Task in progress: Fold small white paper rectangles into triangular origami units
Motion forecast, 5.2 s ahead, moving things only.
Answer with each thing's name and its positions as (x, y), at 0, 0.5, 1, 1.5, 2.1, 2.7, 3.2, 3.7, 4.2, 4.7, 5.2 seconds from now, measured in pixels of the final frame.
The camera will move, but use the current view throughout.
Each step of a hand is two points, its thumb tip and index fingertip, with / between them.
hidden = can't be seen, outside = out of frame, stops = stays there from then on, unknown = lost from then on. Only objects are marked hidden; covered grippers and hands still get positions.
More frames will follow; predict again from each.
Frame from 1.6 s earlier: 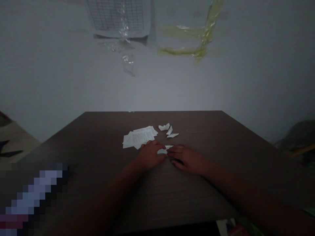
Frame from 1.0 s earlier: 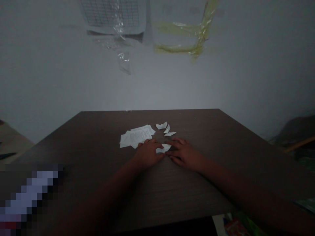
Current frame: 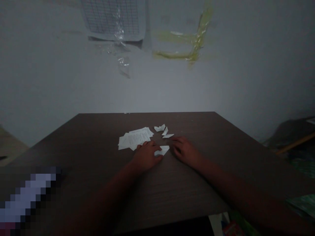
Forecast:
small folded white paper: (162, 150) (161, 151) (160, 153) (161, 152) (163, 154) (164, 155) (164, 154) (162, 157) stops
left hand: (161, 156)/(161, 151) (159, 158)/(161, 152) (156, 159)/(161, 153) (152, 161)/(162, 156) (156, 164)/(165, 159) (156, 163)/(165, 159) (157, 164)/(165, 158) (153, 163)/(162, 158) (150, 157)/(162, 157) (158, 157)/(159, 160) (158, 157)/(160, 156)
right hand: (174, 148)/(169, 147) (174, 159)/(164, 148) (171, 160)/(161, 157) (170, 162)/(160, 157) (168, 156)/(169, 156) (169, 154)/(171, 153) (172, 148)/(171, 149) (169, 160)/(164, 162) (169, 162)/(164, 163) (171, 166)/(164, 167) (171, 168)/(165, 170)

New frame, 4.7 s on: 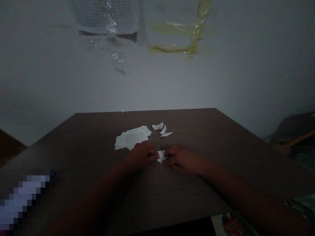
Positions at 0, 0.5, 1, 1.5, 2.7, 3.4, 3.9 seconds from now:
right hand: (169, 165)/(162, 166) (169, 167)/(163, 169) (166, 167)/(165, 172) (168, 165)/(163, 169) (167, 165)/(163, 169) stops

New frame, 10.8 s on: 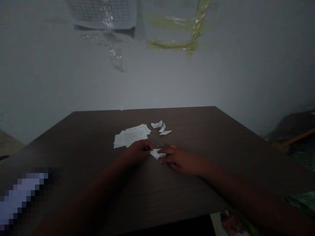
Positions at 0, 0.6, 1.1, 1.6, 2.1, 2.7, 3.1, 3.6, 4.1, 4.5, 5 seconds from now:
small folded white paper: (157, 153) (163, 157) (162, 165) (161, 160) (162, 160) (161, 160) (159, 158) (157, 157) (157, 157) (158, 155) (161, 154)
left hand: (146, 152)/(151, 152) (158, 159)/(158, 158) (157, 159)/(160, 162) (159, 166)/(162, 163) (156, 165)/(160, 164) (158, 159)/(159, 161) (156, 155)/(158, 156) (156, 157)/(158, 154) (151, 157)/(158, 154) (155, 157)/(157, 154) (155, 157)/(157, 154)
right hand: (168, 163)/(157, 164) (167, 157)/(162, 159) (166, 160)/(162, 162) (166, 166)/(163, 162) (167, 166)/(164, 162) (165, 157)/(165, 160) (164, 158)/(162, 160) (164, 162)/(158, 162) (164, 162)/(158, 161) (164, 162)/(158, 158) (170, 151)/(169, 152)

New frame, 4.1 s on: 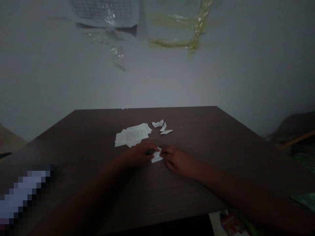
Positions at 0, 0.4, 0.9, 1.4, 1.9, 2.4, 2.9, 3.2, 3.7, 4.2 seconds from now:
small folded white paper: (157, 155) (159, 154) (162, 153) (161, 154) (159, 153) (160, 152) (160, 148) stops
left hand: (152, 156)/(159, 152) (156, 156)/(158, 153) (155, 156)/(158, 153) (156, 155)/(158, 153) (149, 156)/(157, 152) (156, 155)/(161, 143) (155, 150)/(165, 139) (155, 151)/(163, 146) (157, 152)/(159, 152) (155, 150)/(159, 148)
right hand: (165, 161)/(159, 160) (164, 161)/(159, 157) (171, 150)/(170, 151) (166, 150)/(165, 148) (166, 151)/(164, 147) (166, 152)/(165, 152) (167, 150)/(166, 151) (166, 152)/(165, 152) (163, 151)/(165, 154) (163, 149)/(164, 149)

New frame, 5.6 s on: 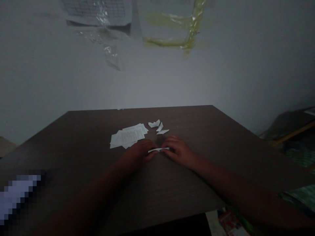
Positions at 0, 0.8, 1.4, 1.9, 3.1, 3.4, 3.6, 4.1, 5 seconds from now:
left hand: (154, 152)/(158, 152) (157, 150)/(158, 154) (157, 150)/(156, 155) (152, 146)/(153, 147) (157, 151)/(158, 150) (156, 151)/(158, 153) (155, 151)/(157, 153) (155, 151)/(158, 154) (154, 149)/(158, 151)
right hand: (160, 151)/(161, 152) (160, 150)/(162, 154) (161, 148)/(162, 152) (166, 144)/(165, 147) (162, 149)/(162, 152) (162, 150)/(162, 152) (162, 149)/(162, 152) (161, 151)/(161, 154) (163, 148)/(163, 151)

